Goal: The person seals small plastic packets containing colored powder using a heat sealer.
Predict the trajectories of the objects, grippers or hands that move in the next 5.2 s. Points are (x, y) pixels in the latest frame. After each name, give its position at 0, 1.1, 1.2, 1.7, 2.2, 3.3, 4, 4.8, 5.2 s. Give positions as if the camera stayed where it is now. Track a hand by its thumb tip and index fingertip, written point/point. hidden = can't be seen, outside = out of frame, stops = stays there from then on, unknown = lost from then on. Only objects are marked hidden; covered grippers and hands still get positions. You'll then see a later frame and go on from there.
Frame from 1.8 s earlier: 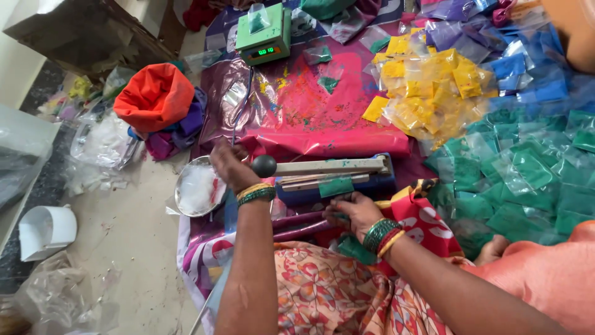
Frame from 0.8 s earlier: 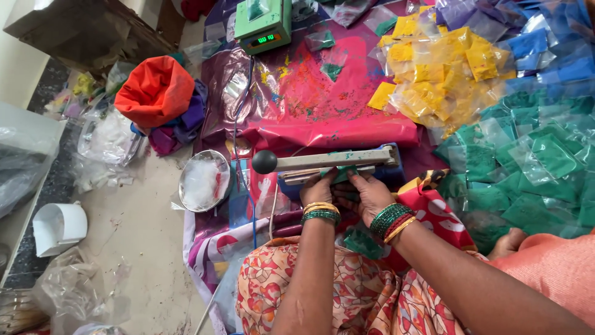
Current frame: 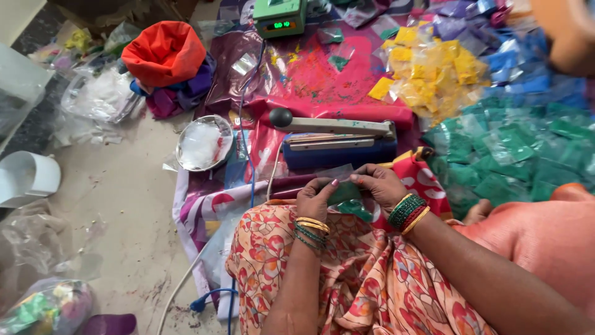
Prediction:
left hand: (334, 182)/(333, 180) (342, 206)/(328, 190) (341, 209)/(328, 190) (331, 203)/(327, 196) (330, 193)/(328, 190) (350, 202)/(346, 192) (345, 194)/(346, 192) (342, 192)/(344, 197) (347, 191)/(347, 191)
right hand: (356, 175)/(356, 174) (495, 132)/(520, 113) (429, 157)/(425, 144) (364, 209)/(359, 185) (364, 204)/(360, 184) (357, 195)/(352, 193) (356, 189)/(354, 188) (356, 194)/(354, 193) (354, 195)/(353, 192)

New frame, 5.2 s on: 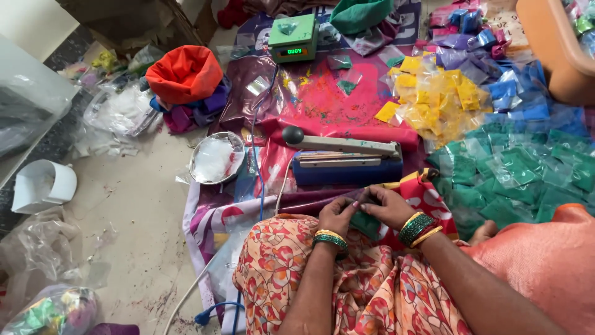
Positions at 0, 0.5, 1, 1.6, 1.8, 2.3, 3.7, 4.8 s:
small clear packet of green powder: (349, 84) (349, 84) (349, 84) (349, 84) (349, 84) (344, 85) (361, 214) (360, 208)
small clear packet of green powder: (287, 27) (287, 27) (287, 27) (287, 27) (287, 27) (317, 80) hidden hidden
left hand: (357, 203)/(357, 204) (341, 193)/(329, 177) (321, 188)/(319, 186) (351, 200)/(356, 199) (354, 200)/(358, 199) (362, 206)/(365, 207) (358, 212)/(352, 192) (347, 194)/(347, 195)
right hand: (363, 208)/(362, 205) (370, 213)/(371, 209) (464, 178)/(481, 166) (363, 85)/(367, 77) (354, 80)/(373, 75) (344, 95)/(352, 69) (374, 209)/(368, 195) (366, 197)/(367, 195)

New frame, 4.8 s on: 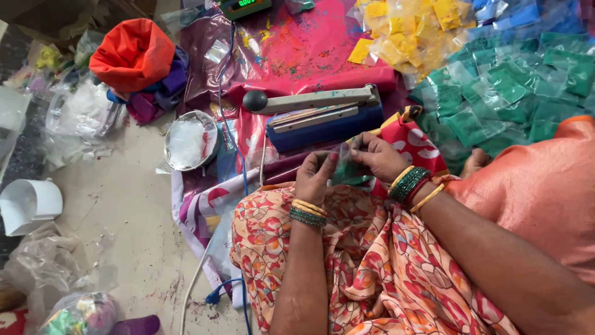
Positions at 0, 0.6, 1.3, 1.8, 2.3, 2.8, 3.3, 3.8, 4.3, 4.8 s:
small clear packet of green powder: (346, 166) (345, 167) (334, 164) (321, 147) (314, 132) (320, 122) (321, 119) (321, 119) (326, 129) (327, 132)
left hand: (330, 154)/(332, 155) (330, 157)/(328, 160) (321, 156)/(318, 157) (302, 146)/(289, 140) (266, 69)/(240, 58) (284, 83)/(256, 79) (284, 89)/(257, 87) (285, 93)/(265, 96) (248, 126)/(239, 124) (312, 137)/(311, 138)
right hand: (352, 152)/(353, 149) (349, 154)/(350, 152) (341, 161)/(340, 154) (335, 152)/(330, 150) (324, 141)/(321, 139) (326, 133)/(323, 130) (325, 135)/(322, 133) (332, 155)/(332, 142) (331, 137)/(329, 139) (333, 134)/(328, 134)

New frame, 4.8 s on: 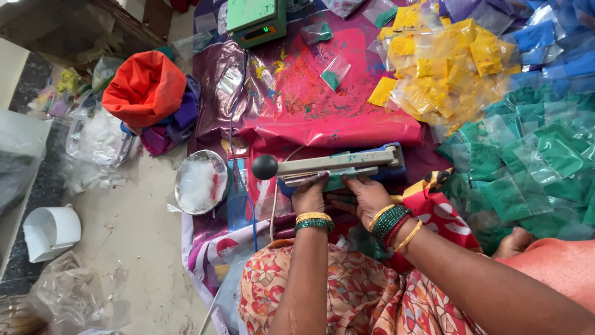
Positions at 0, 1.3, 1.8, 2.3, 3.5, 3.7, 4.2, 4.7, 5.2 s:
small clear packet of green powder: (339, 179) (374, 216) (374, 223) (545, 120) hidden hidden hidden hidden hidden
small clear packet of green powder: (363, 242) (363, 242) (363, 242) (363, 242) (358, 229) (356, 234) (353, 244) (355, 244) (346, 219)
left hand: (323, 174)/(322, 174) (355, 217)/(355, 216) (354, 216)/(355, 217) (346, 221)/(348, 204) (346, 221)/(339, 222) (343, 226)/(340, 226) (341, 231)/(339, 227) (347, 227)/(346, 222) (338, 206)/(328, 196)
right hand: (346, 176)/(341, 175) (384, 217)/(377, 205) (384, 222)/(376, 213) (516, 131)/(509, 142) (377, 213)/(374, 209) (373, 225)/(369, 207) (369, 229)/(363, 221) (363, 230)/(355, 213) (358, 219)/(353, 211)

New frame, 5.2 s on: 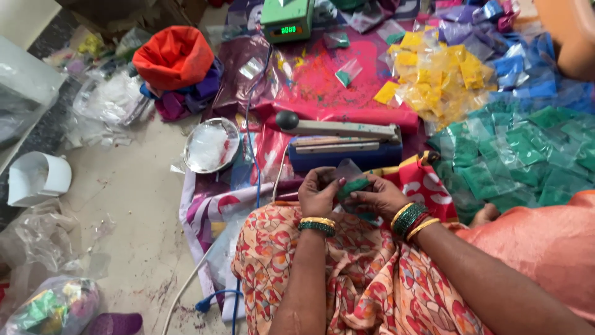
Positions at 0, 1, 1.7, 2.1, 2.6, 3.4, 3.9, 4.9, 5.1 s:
blue heat sealer with grey lever: (343, 142) (343, 142) (343, 136) (346, 133) (347, 130) (348, 149) stops
small clear packet of green powder: (351, 181) (337, 154) (343, 139) (343, 132) (343, 132) (353, 154) (353, 157) (349, 208) (356, 216)
left hand: (341, 179)/(333, 170) (292, 98)/(271, 76) (313, 112)/(290, 104) (311, 109)/(289, 102) (309, 115)/(286, 103) (326, 172)/(319, 170) (336, 164)/(334, 165) (343, 198)/(338, 188) (346, 201)/(344, 194)
right hand: (356, 195)/(352, 188) (338, 166)/(338, 163) (345, 156)/(343, 153) (340, 170)/(338, 158) (343, 186)/(338, 173) (358, 164)/(351, 166) (356, 165)/(351, 165) (360, 194)/(357, 191) (362, 202)/(358, 200)

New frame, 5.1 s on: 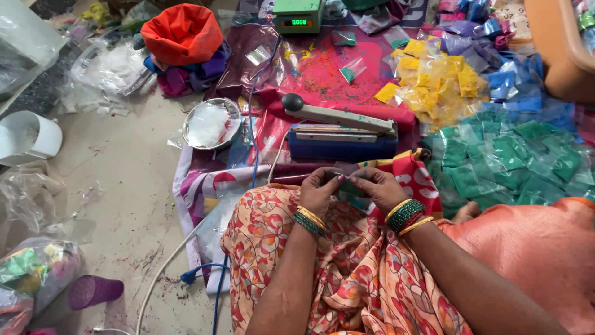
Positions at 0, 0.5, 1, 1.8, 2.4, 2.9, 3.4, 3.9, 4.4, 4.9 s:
blue heat sealer with grey lever: (342, 131) (342, 131) (342, 131) (342, 131) (342, 131) (342, 131) (342, 131) (342, 131) (342, 131) (351, 115)
small clear packet of green powder: (351, 185) (358, 192) (360, 194) hidden hidden hidden hidden hidden hidden hidden
small clear packet of green powder: (351, 71) (351, 71) (351, 71) (351, 71) (351, 71) (363, 66) (357, 164) (352, 160) (347, 154) (337, 143)
left hand: (340, 176)/(340, 171) (354, 183)/(351, 179) (356, 181)/(355, 176) (330, 170)/(327, 162) (357, 159)/(355, 159) (356, 161)/(357, 158) (354, 163)/(355, 151) (341, 155)/(346, 157) (327, 145)/(323, 138) (321, 70)/(302, 62)
right hand: (356, 180)/(352, 178) (363, 184)/(361, 184) (364, 186)/(361, 182) (404, 158)/(405, 149) (372, 75)/(376, 64) (364, 64)/(371, 63) (373, 161)/(370, 155) (363, 166)/(370, 150) (351, 159)/(349, 156) (340, 149)/(338, 149)

